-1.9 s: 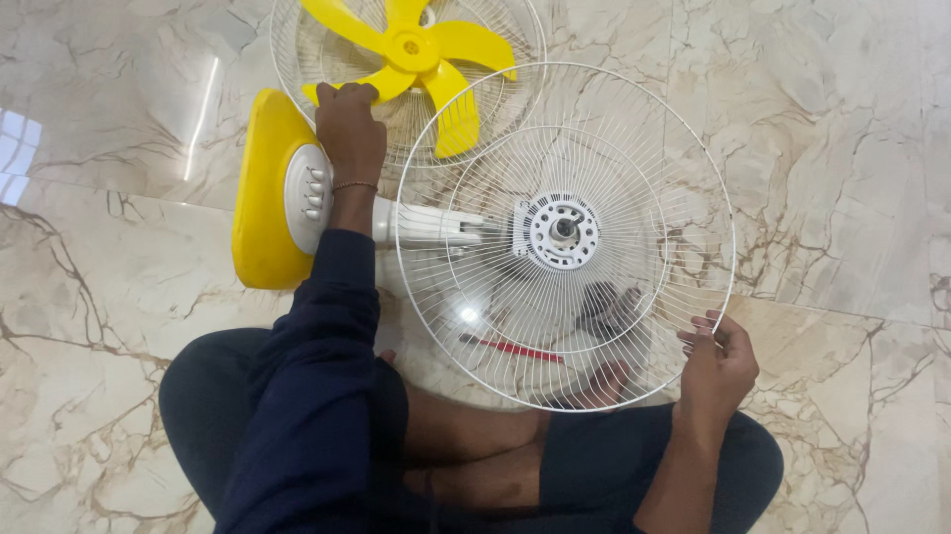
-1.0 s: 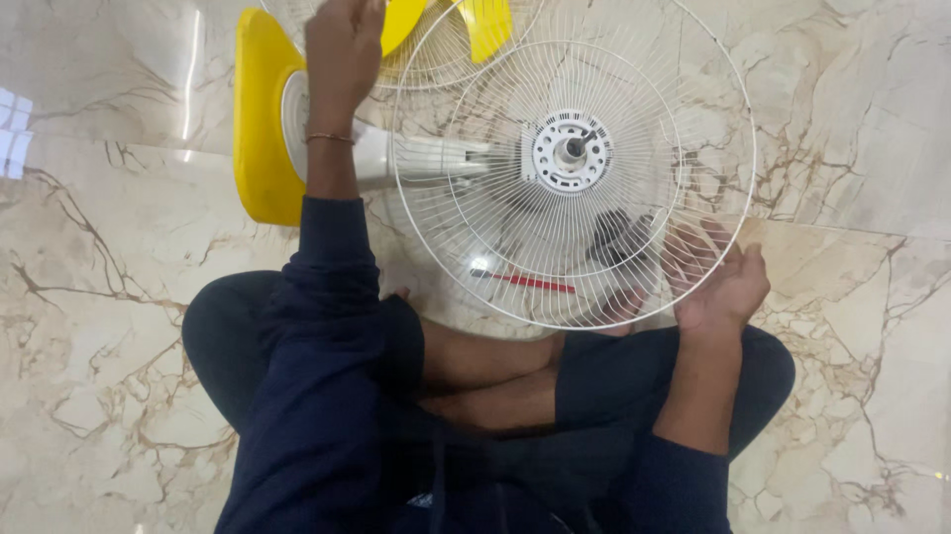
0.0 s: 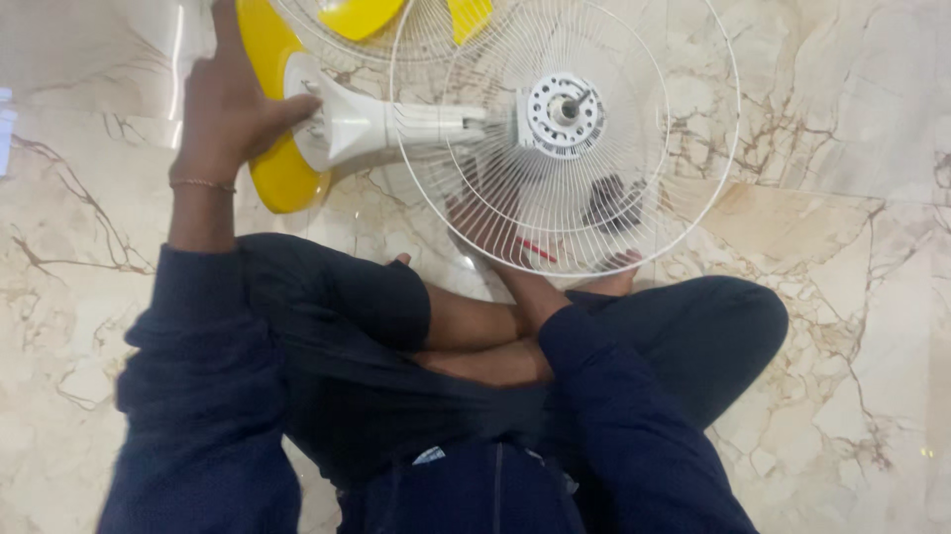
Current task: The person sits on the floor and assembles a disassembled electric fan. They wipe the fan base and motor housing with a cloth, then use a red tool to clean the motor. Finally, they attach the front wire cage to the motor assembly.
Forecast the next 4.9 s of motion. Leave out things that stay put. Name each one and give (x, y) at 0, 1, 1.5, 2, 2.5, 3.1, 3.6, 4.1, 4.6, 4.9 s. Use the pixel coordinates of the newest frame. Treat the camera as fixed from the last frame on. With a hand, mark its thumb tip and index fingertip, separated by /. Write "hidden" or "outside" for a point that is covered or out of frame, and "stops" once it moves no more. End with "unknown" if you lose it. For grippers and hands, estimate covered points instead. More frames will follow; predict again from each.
yellow and white fan body: (371, 122) (336, 109) stops
white wire rear fan guard: (565, 111) (565, 111) (565, 111) (565, 111) (565, 111) (565, 111) (527, 155) stops
white plastic lock nut: hidden hidden hidden hidden (469, 299) (543, 156) (559, 130) (546, 133) (543, 138) (546, 128)
thin red tool: (535, 249) (535, 249) (535, 249) (515, 247) (501, 253) stops
left hand: (315, 105)/(241, 3) (288, 46)/(235, 2) (185, 34)/(215, 20) (344, 397)/(334, 371) (244, 300)/(241, 299) (542, 165)/(552, 125) (381, 156)/(352, 81) (376, 159)/(355, 79) stops
right hand: (452, 201)/(465, 169) (368, 169)/(363, 149) (351, 210)/(346, 167) (455, 287)/(431, 258) (479, 311)/(469, 292) (531, 200)/(562, 124) (553, 163)/(571, 100) (545, 163)/(543, 110) (535, 170)/(550, 125) (538, 155)/(544, 111)

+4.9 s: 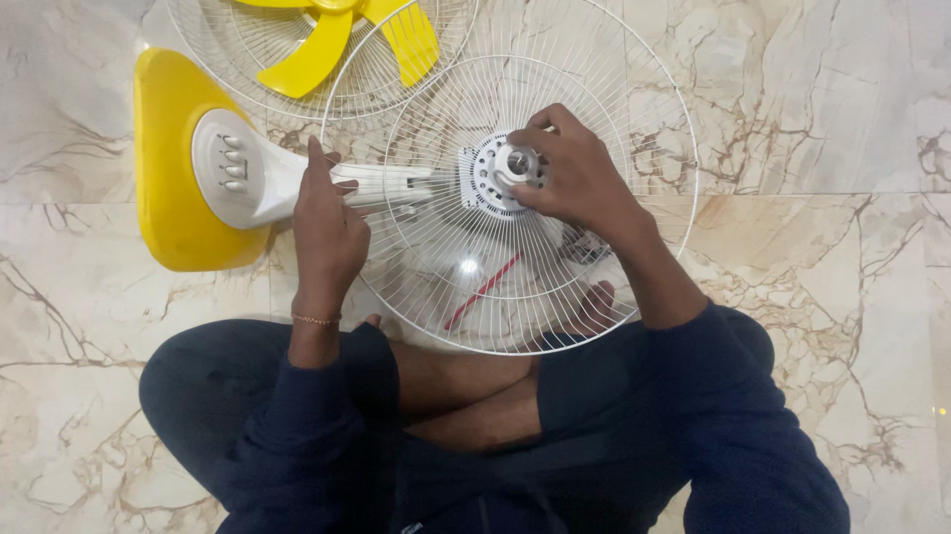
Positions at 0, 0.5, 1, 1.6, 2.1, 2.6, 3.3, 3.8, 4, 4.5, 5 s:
right hand: (513, 191)/(513, 145) (511, 198)/(505, 147) (511, 195)/(503, 145) (493, 191)/(523, 152) (502, 200)/(505, 147) (509, 200)/(496, 150) (506, 196)/(511, 145) (509, 197)/(513, 145) (519, 189)/(512, 148) stops

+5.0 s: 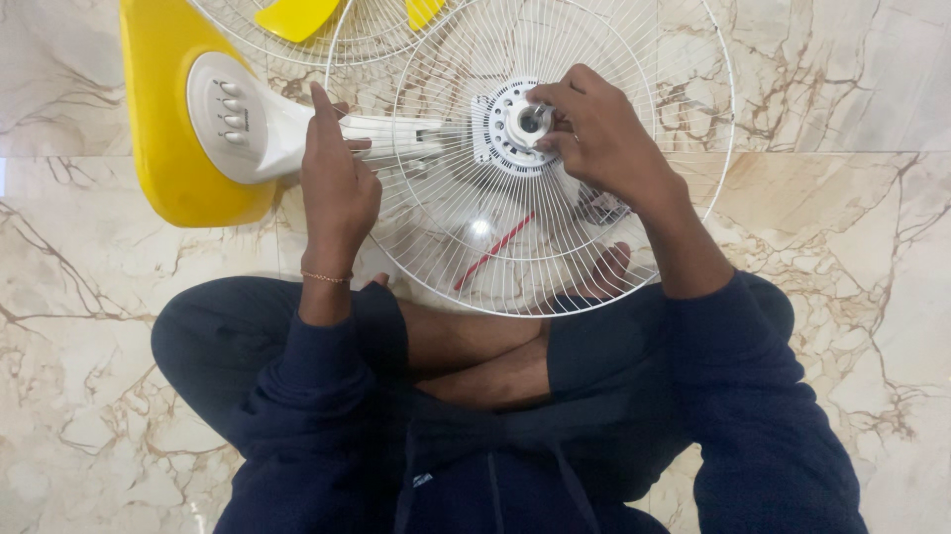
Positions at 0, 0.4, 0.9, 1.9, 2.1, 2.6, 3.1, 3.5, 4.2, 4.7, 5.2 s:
right hand: (539, 144)/(532, 98) (544, 141)/(544, 78) (508, 151)/(536, 92) (527, 151)/(515, 90) (528, 151)/(517, 96) (527, 151)/(515, 99) (528, 149)/(520, 105) (525, 150)/(518, 102) (514, 136)/(552, 128) (552, 131)/(531, 68) (512, 156)/(520, 60)

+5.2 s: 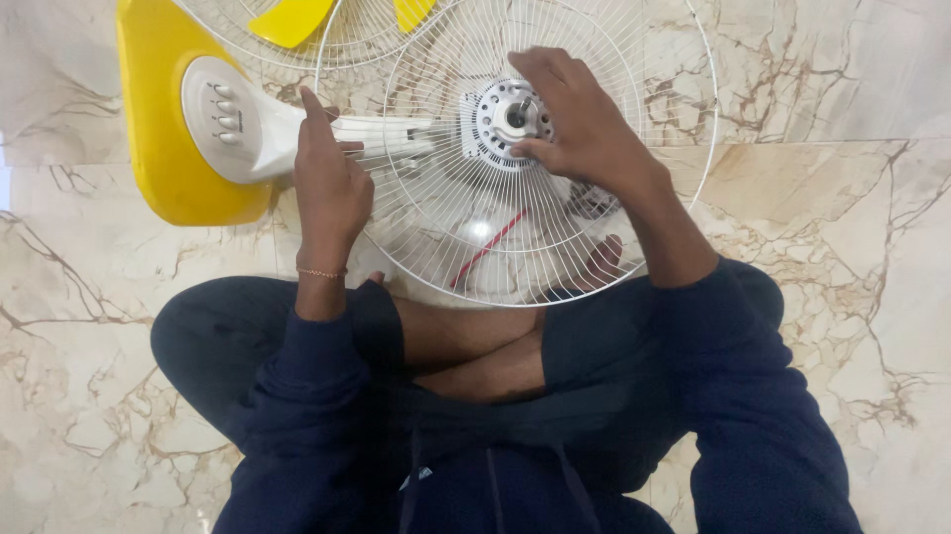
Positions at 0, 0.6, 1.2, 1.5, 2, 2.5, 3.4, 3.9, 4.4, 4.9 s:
right hand: (507, 157)/(513, 64) (520, 147)/(529, 84) (504, 161)/(513, 81) (499, 165)/(515, 89) (503, 153)/(514, 106) (528, 140)/(516, 102) (504, 148)/(541, 111) (499, 159)/(545, 147) (499, 144)/(539, 128) (506, 150)/(536, 130)

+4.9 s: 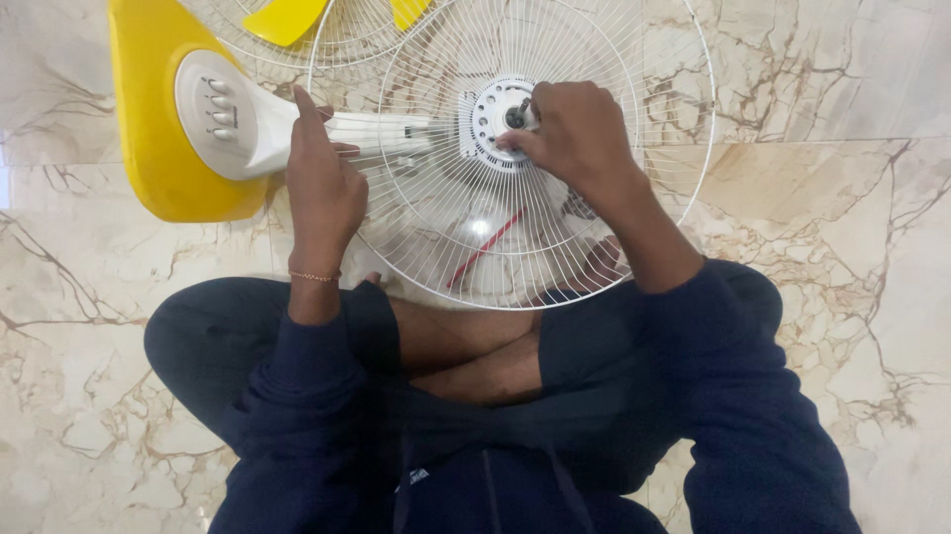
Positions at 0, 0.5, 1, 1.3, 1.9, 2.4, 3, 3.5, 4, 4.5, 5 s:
left hand: (336, 166)/(295, 87) (335, 164)/(296, 87) (338, 164)/(296, 86) (339, 163)/(296, 85) (337, 165)/(297, 84) (336, 163)/(297, 85) (346, 191)/(303, 119) (342, 190)/(294, 115) stops
right hand: (503, 148)/(533, 127) (513, 145)/(523, 103) (526, 142)/(516, 92) (498, 143)/(543, 118) (540, 134)/(515, 83) (542, 128)/(510, 91) (513, 142)/(542, 108) (507, 141)/(537, 113) (488, 139)/(538, 126) (534, 135)/(522, 96) (527, 133)/(533, 97)

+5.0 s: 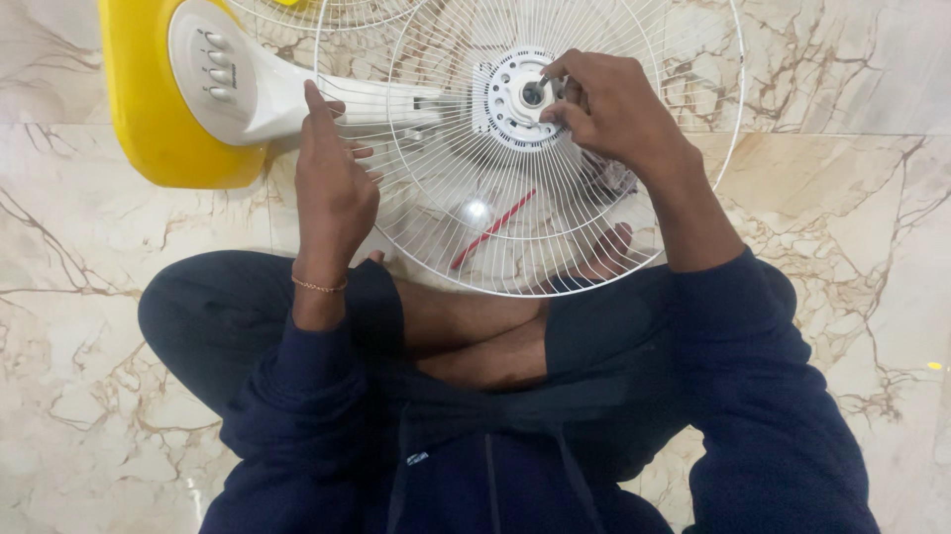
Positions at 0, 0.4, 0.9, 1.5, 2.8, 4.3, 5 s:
right hand: (543, 113)/(551, 74) (530, 118)/(550, 94) (511, 119)/(553, 108) (544, 97)/(529, 66) (522, 116)/(559, 97) (513, 121)/(555, 87) (542, 121)/(517, 68)

